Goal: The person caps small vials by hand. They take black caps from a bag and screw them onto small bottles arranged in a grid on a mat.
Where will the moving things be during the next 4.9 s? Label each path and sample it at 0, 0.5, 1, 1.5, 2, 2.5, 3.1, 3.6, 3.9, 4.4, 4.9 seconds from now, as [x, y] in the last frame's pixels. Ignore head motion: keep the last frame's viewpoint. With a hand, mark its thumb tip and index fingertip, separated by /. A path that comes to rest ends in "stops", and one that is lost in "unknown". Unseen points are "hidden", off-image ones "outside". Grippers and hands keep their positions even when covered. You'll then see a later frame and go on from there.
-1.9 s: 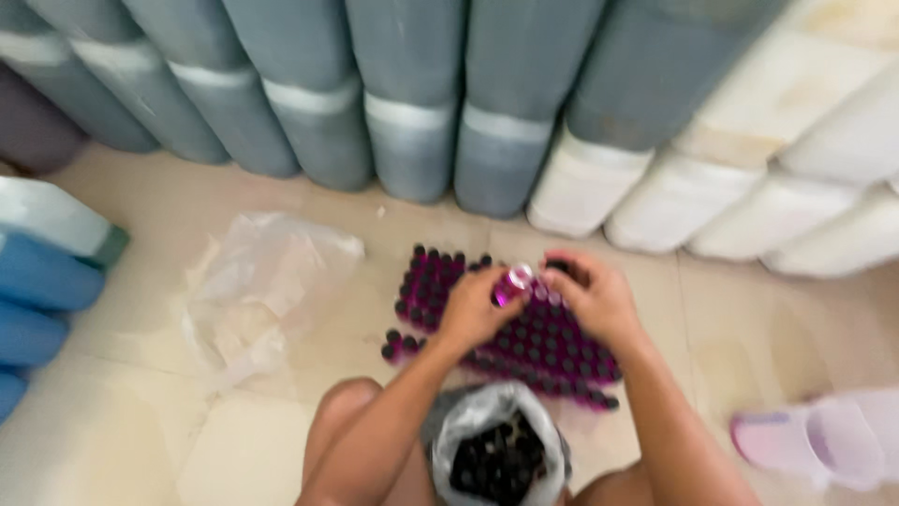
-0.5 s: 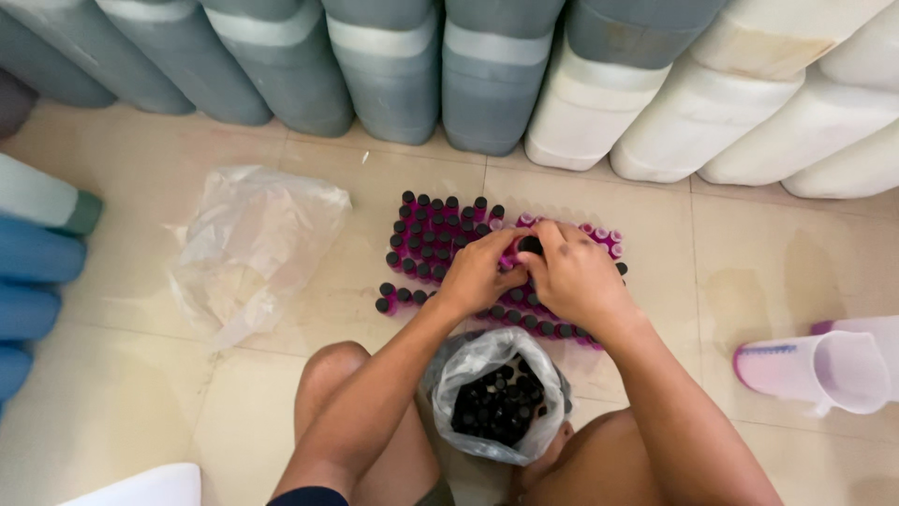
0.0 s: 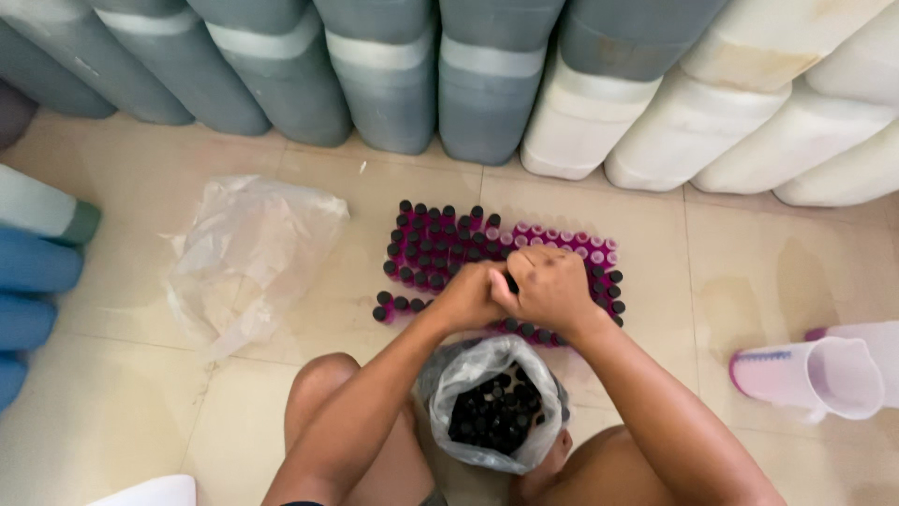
small vial of magenta liquid: hidden hidden hidden hidden hidden [507, 185] [504, 217] hidden hidden hidden hidden
black screw cap: [510, 281] [498, 343] [498, 320] [498, 299] [522, 237] [540, 193] [512, 224] hidden hidden hidden hidden
left hand: [519, 310]/[514, 291] [489, 389]/[506, 361] [516, 294]/[500, 287] [500, 335]/[508, 318] [512, 267]/[503, 258] [490, 227]/[467, 195] [453, 194]/[444, 181] [447, 196]/[441, 182] stops
right hand: [490, 279]/[521, 279] [473, 355]/[503, 332] [495, 261]/[514, 275] [475, 298]/[507, 291] [499, 237]/[515, 256] [521, 189]/[543, 190] [509, 226]/[518, 219] [486, 217]/[485, 205] [479, 222]/[480, 213] [472, 229]/[469, 219] [468, 226]/[468, 214]

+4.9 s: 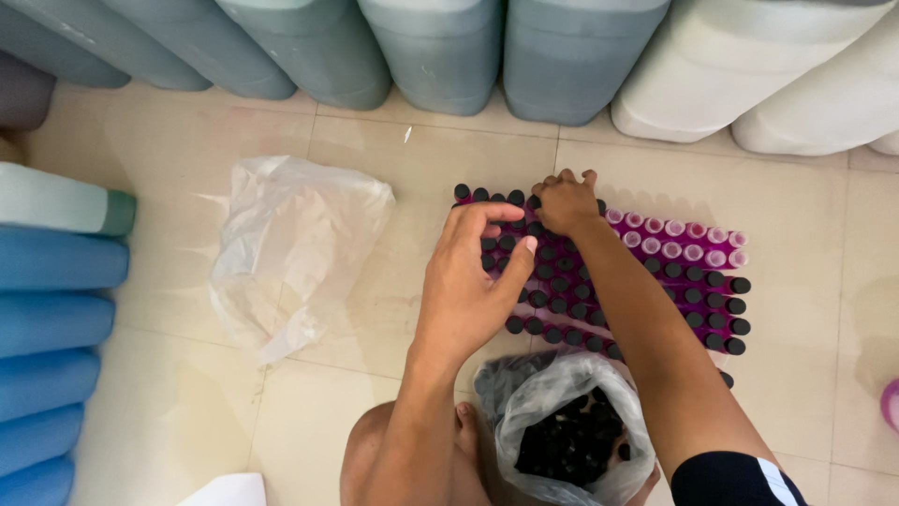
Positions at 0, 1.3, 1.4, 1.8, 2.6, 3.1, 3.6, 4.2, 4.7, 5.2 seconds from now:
small vial of magenta liquid: [572, 232] [572, 232] [572, 232] [572, 232] [572, 232] hidden hidden [622, 296] [615, 362] [610, 366]
black screw cap: hidden hidden hidden hidden [594, 247] hidden hidden hidden hidden [680, 323]
left hand: [532, 244]/[523, 219] [520, 263]/[508, 238] [520, 262]/[509, 238] [521, 260]/[509, 240] [528, 260]/[518, 239] [516, 252]/[507, 234] [519, 253]/[511, 236] [601, 326]/[575, 254] [621, 377]/[627, 328] [644, 387]/[630, 345]
right hand: [538, 210]/[538, 193] [554, 415]/[573, 409] [556, 413]/[575, 411] [573, 409]/[566, 425] [581, 248]/[582, 248] [567, 232]/[583, 233] [573, 228]/[590, 232] [624, 287]/[647, 279] [621, 372]/[643, 357] [654, 333]/[645, 311]

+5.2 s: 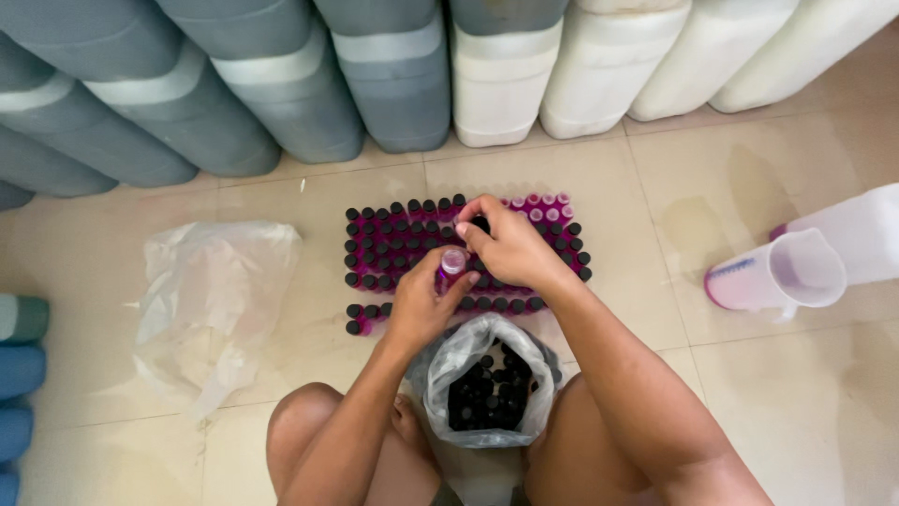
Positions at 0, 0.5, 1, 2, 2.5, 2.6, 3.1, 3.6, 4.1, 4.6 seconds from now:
small vial of magenta liquid: [449, 270] [451, 268] [444, 274] [450, 274] [450, 273] [448, 269] [445, 272] [446, 301] [447, 330] hidden
black screw cap: [479, 225] [444, 231] [454, 245] [451, 247] [455, 249] [452, 254] [448, 259] [444, 264] [462, 331] hidden
left hand: [476, 278]/[462, 255] [476, 279]/[460, 253] [469, 279]/[454, 257] [467, 272]/[462, 241] [466, 272]/[465, 241] [467, 274]/[463, 244] [479, 275]/[469, 258] [467, 288]/[454, 253] [467, 371]/[486, 337] [460, 380]/[462, 369]
right hand: [464, 235]/[459, 226] [454, 229]/[440, 222] [435, 251]/[442, 234] [449, 262]/[453, 235] [453, 262]/[456, 239] [451, 265]/[449, 241] [453, 272]/[444, 255] [430, 281]/[453, 253] [443, 361]/[457, 320] [429, 354]/[450, 338]

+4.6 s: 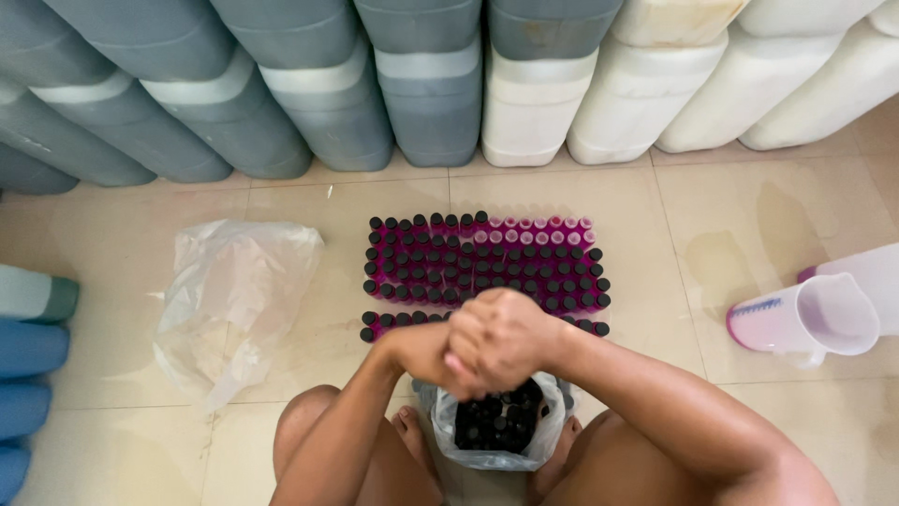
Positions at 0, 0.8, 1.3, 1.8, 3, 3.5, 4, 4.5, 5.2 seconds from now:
small vial of magenta liquid: hidden hidden hidden hidden hidden [479, 246] [497, 195] [470, 212] hidden
black screw cap: hidden hidden hidden hidden hidden [500, 226] [513, 183] [481, 198] hidden
left hand: [476, 394]/[479, 383] [486, 351]/[488, 343] [468, 384]/[483, 358] [479, 321]/[481, 305] [479, 255]/[467, 249] [454, 264]/[451, 229] [393, 216]/[381, 204] [374, 212]/[369, 206] [381, 215]/[376, 209]
right hand: [451, 364]/[471, 349] [445, 314]/[469, 309] [447, 369]/[466, 334] [451, 280]/[476, 284] [456, 228]/[480, 246] [483, 221]/[505, 217] [500, 188]/[514, 184] [469, 203]/[481, 198] [461, 236]/[468, 224]

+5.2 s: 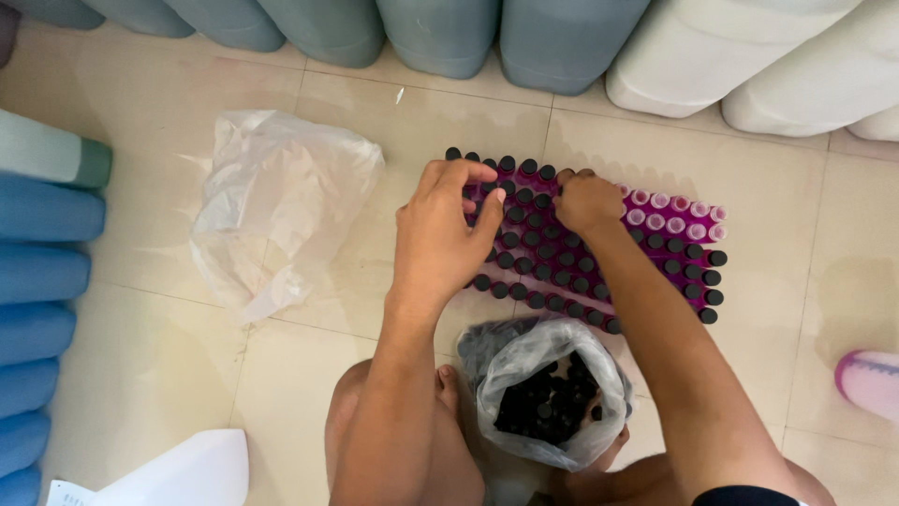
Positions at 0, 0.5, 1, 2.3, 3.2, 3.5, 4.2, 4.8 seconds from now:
small vial of magenta liquid: [581, 206] [581, 206] [581, 206] [581, 206] [581, 206] [589, 210] [619, 223] [645, 277]
left hand: [500, 195]/[492, 182] [497, 198]/[492, 185] [499, 199]/[492, 184] [503, 211]/[497, 198] [498, 204]/[490, 189] [500, 201]/[494, 189] [610, 270]/[583, 197] [670, 300]/[658, 258]
right hand: [555, 199]/[567, 184] [560, 192]/[570, 194] [566, 192]/[571, 199] [539, 389]/[546, 393] [578, 206]/[592, 200] [580, 206]/[597, 203] [634, 223]/[659, 220] [705, 258]/[716, 224]

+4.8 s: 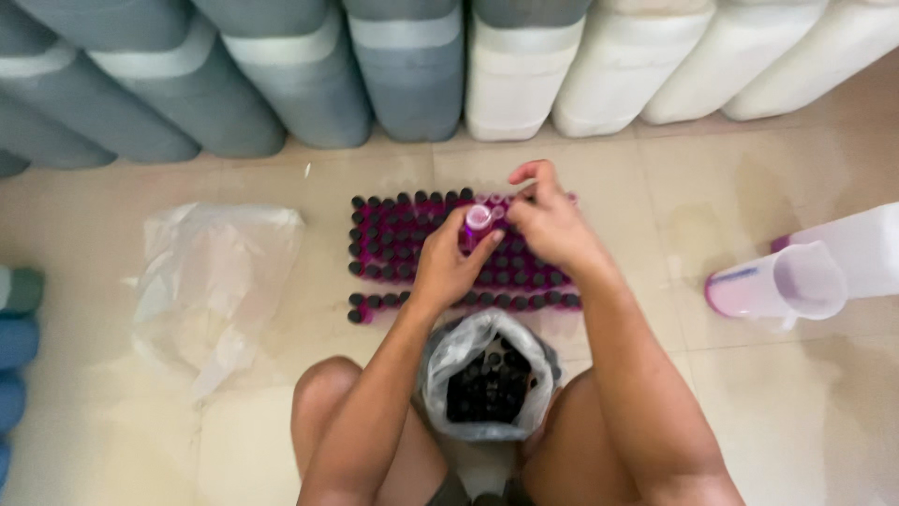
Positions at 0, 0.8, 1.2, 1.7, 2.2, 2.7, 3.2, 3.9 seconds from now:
small vial of magenta liquid: [476, 225] [465, 231] [459, 233] [457, 235] [463, 240] [465, 247] [462, 244] hidden
black screw cap: hidden [503, 184] [469, 214] [468, 215] [475, 223] [478, 226] [471, 226] hidden
left hand: [499, 237]/[484, 212] [491, 239]/[475, 212] [482, 239]/[467, 211] [485, 239]/[472, 212] [484, 245]/[474, 212] [481, 249]/[475, 213] [479, 250]/[477, 216] [473, 321]/[477, 310]
right hand: [509, 202]/[513, 180] [487, 194]/[489, 177] [464, 221]/[457, 197] [465, 228]/[459, 199] [473, 236]/[468, 207] [464, 236]/[491, 209] [467, 245]/[472, 213] [445, 286]/[467, 274]

